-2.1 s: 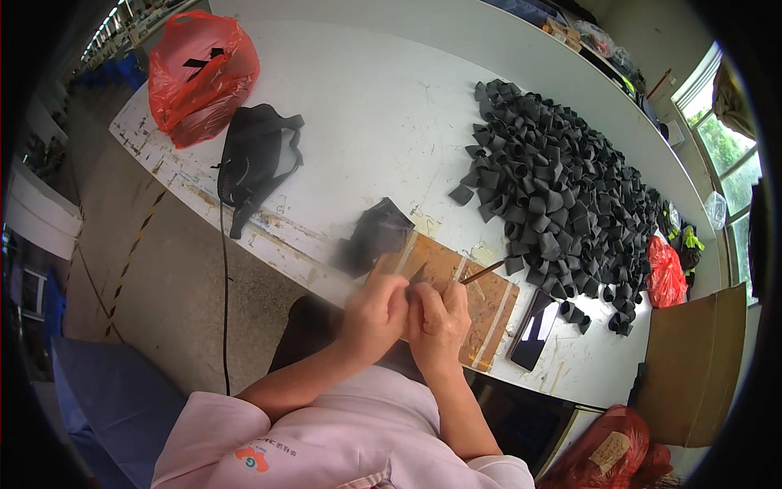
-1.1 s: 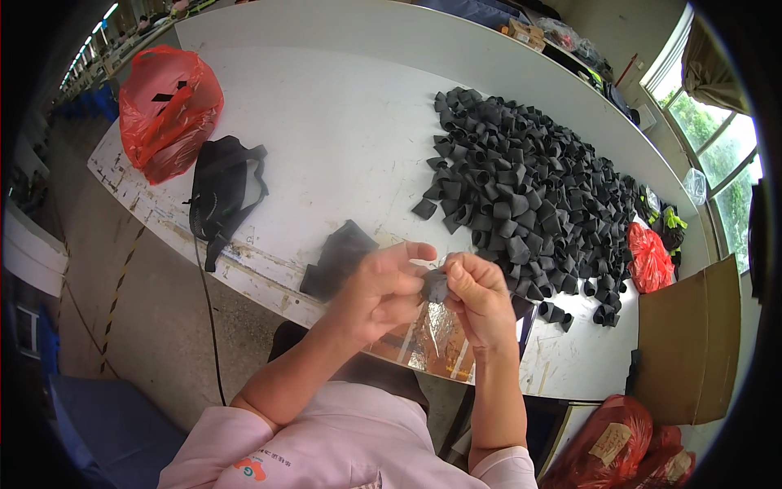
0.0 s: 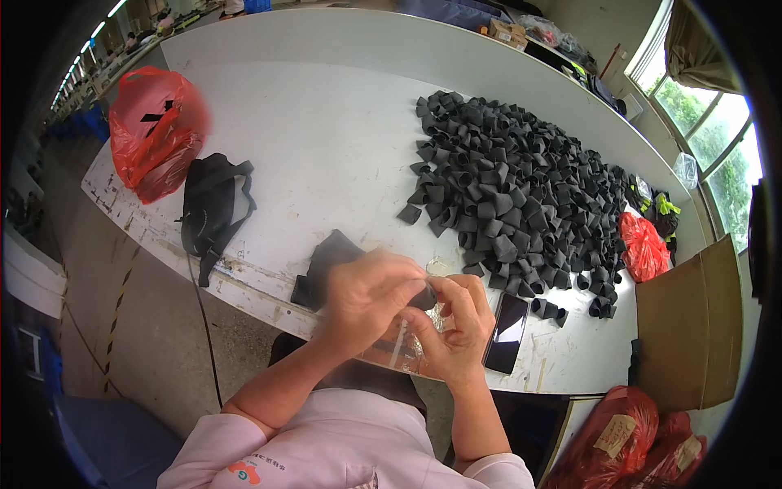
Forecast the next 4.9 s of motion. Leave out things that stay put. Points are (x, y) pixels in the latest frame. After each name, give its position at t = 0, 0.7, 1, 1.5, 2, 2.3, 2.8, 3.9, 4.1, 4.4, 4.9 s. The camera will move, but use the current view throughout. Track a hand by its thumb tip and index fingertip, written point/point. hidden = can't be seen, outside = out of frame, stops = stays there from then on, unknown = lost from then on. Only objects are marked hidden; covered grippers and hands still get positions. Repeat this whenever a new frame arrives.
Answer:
black fabric loop: hidden hidden hidden hidden hidden hidden (301, 297) (368, 328) (373, 332) (386, 323) (412, 311)
left hand: (411, 284)/(414, 275) (399, 281)/(403, 270) (416, 287)/(421, 278) (406, 285)/(405, 280) (417, 291)/(414, 283) (388, 283)/(386, 282) (290, 290)/(286, 285) (359, 334)/(354, 333) (373, 338)/(365, 338) (371, 322)/(372, 311) (400, 300)/(401, 284)
right hand: (402, 308)/(429, 281) (428, 296)/(433, 287) (423, 298)/(430, 284) (418, 297)/(426, 289) (414, 297)/(422, 291) (441, 285)/(447, 283) (407, 326)/(403, 327) (379, 335)/(391, 326) (370, 342)/(379, 333) (391, 330)/(393, 326) (433, 300)/(426, 318)

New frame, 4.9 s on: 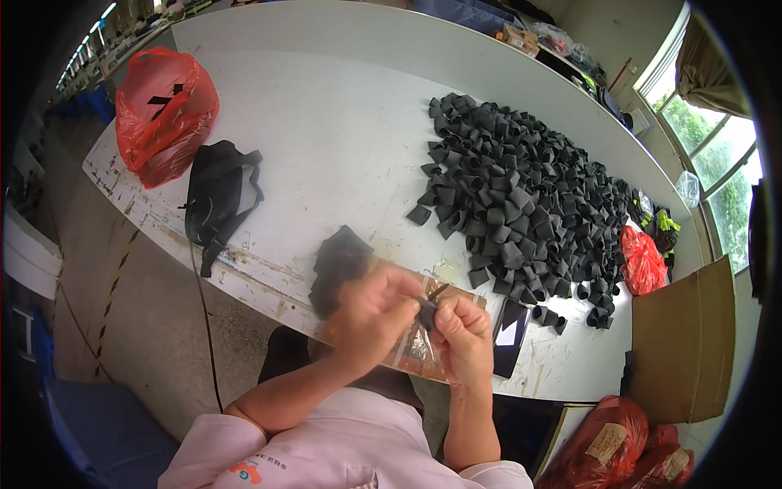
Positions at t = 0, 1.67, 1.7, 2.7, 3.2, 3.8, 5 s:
black fabric loop: (426, 314) (438, 289) (440, 290) hidden hidden hidden hidden
black fabric loop: hidden hidden hidden hidden (336, 296) (343, 290) (372, 324)
left hand: (414, 302)/(416, 286) (422, 280)/(420, 277) (422, 283)/(420, 279) (320, 300)/(313, 286) (323, 295)/(323, 294) (333, 296)/(334, 289) (362, 324)/(361, 314)
right hand: (448, 304)/(440, 322) (436, 294)/(445, 293) (437, 294)/(446, 293) (462, 309)/(453, 310) (359, 313)/(352, 301) (353, 285)/(348, 285) (380, 324)/(378, 326)

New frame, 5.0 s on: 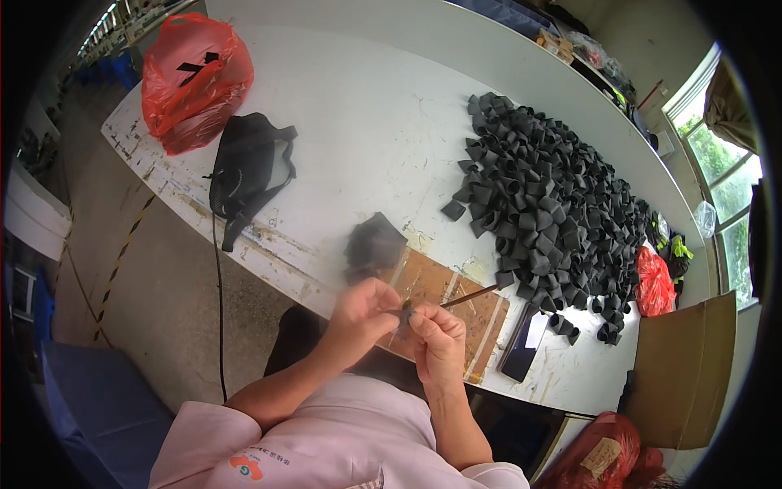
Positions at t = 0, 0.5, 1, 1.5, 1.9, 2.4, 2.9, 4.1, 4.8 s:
black fabric loop: (406, 317) (478, 287) (478, 293) (473, 296) (473, 285) (476, 289) (468, 286) (575, 184) hidden
left hand: (396, 315)/(396, 305) (455, 281)/(462, 271) (472, 286)/(479, 271) (472, 291)/(480, 264) (459, 266)/(464, 267) (467, 284)/(472, 277) (459, 288)/(464, 284) (372, 270)/(366, 252) (374, 294)/(378, 280)
right hand: (414, 317)/(411, 319) (498, 278)/(482, 289) (491, 273)/(475, 292) (482, 277)/(465, 294) (476, 300)/(488, 283) (474, 308)/(485, 297) (470, 296)/(476, 288) (575, 230)/(557, 231) (391, 317)/(397, 300)

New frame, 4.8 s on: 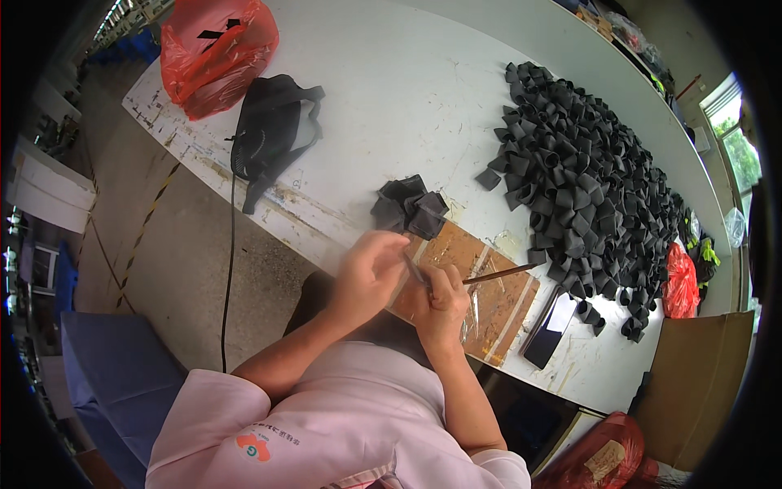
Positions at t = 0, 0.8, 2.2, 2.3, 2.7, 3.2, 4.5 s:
black fabric loop: (418, 273) (427, 290) (483, 287) (497, 281) (497, 275) stops
left hand: (398, 262)/(403, 248) (419, 286)/(420, 284) (473, 270)/(480, 260) (481, 263)/(491, 253) (487, 262)/(494, 249) (484, 261)/(496, 253) (484, 255)/(486, 251)
right hand: (415, 288)/(422, 271) (412, 303)/(438, 277) (504, 270)/(494, 290) (523, 261)/(510, 284) (522, 259)/(501, 274) (524, 250)/(499, 261) (501, 274)/(510, 279)

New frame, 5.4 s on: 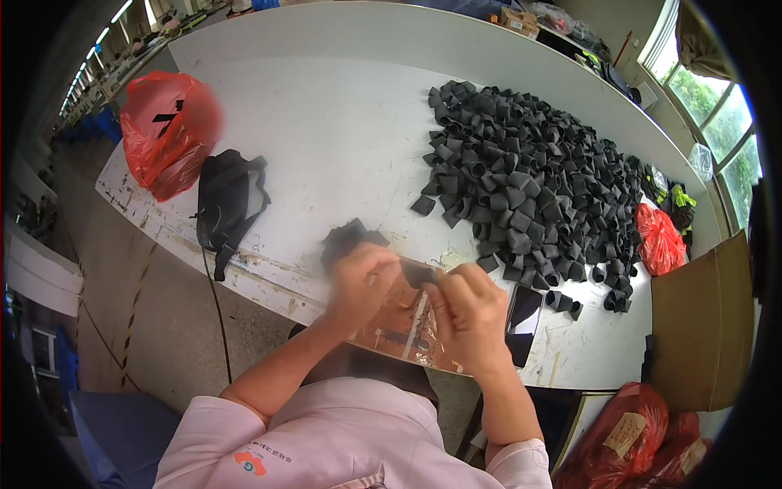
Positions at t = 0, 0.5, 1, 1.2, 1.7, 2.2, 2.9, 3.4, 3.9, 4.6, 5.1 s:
black fabric loop: hidden (375, 264) (383, 305) (384, 303) (388, 317) (399, 328) (423, 285) (422, 280) (419, 276) hidden hidden
left hand: (396, 271)/(394, 260) (368, 277)/(369, 272) (374, 311)/(371, 305) (378, 306)/(376, 309) (377, 316)/(378, 316) (392, 318)/(394, 309) (411, 275)/(416, 265) (410, 266)/(414, 264) (413, 278)/(415, 272) (395, 266)/(392, 249) (384, 267)/(382, 265)
right hand: (436, 281)/(449, 286) (398, 327)/(398, 329) (390, 322)/(394, 316) (392, 321)/(395, 314) (392, 328)/(394, 315) (412, 326)/(411, 324) (437, 271)/(428, 285) (416, 299)/(439, 270) (430, 287)/(436, 287) (518, 227)/(498, 229) (437, 302)/(435, 311)

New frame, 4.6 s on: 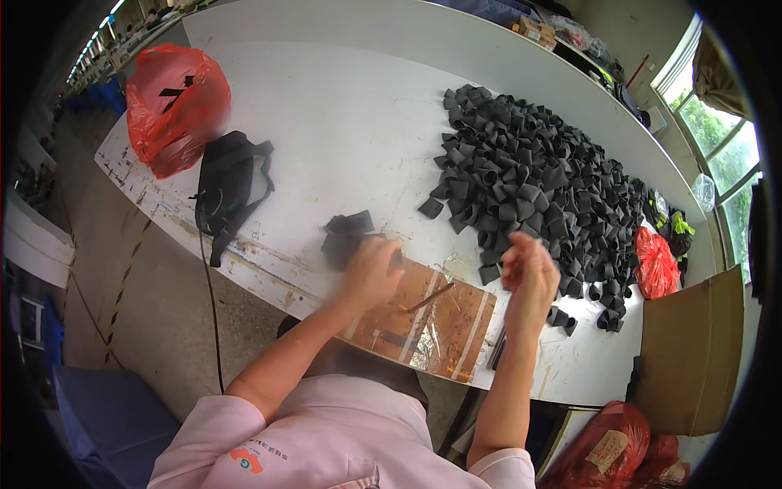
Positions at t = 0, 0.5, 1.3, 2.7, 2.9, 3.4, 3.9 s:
black fabric loop: hidden hidden (395, 320) (389, 334) (400, 344) (412, 324) (442, 311)
left hand: (398, 267)/(397, 249) (386, 266)/(385, 264) (378, 301)/(387, 300) (385, 332)/(385, 333) (396, 331)/(394, 328) (402, 327)/(404, 312) (421, 301)/(427, 283)
right hand: (528, 241)/(507, 241) (439, 307)/(436, 316) (407, 320)/(401, 312) (382, 368)/(401, 342) (398, 334)/(407, 330) (420, 323)/(419, 322) (460, 292)/(451, 308)

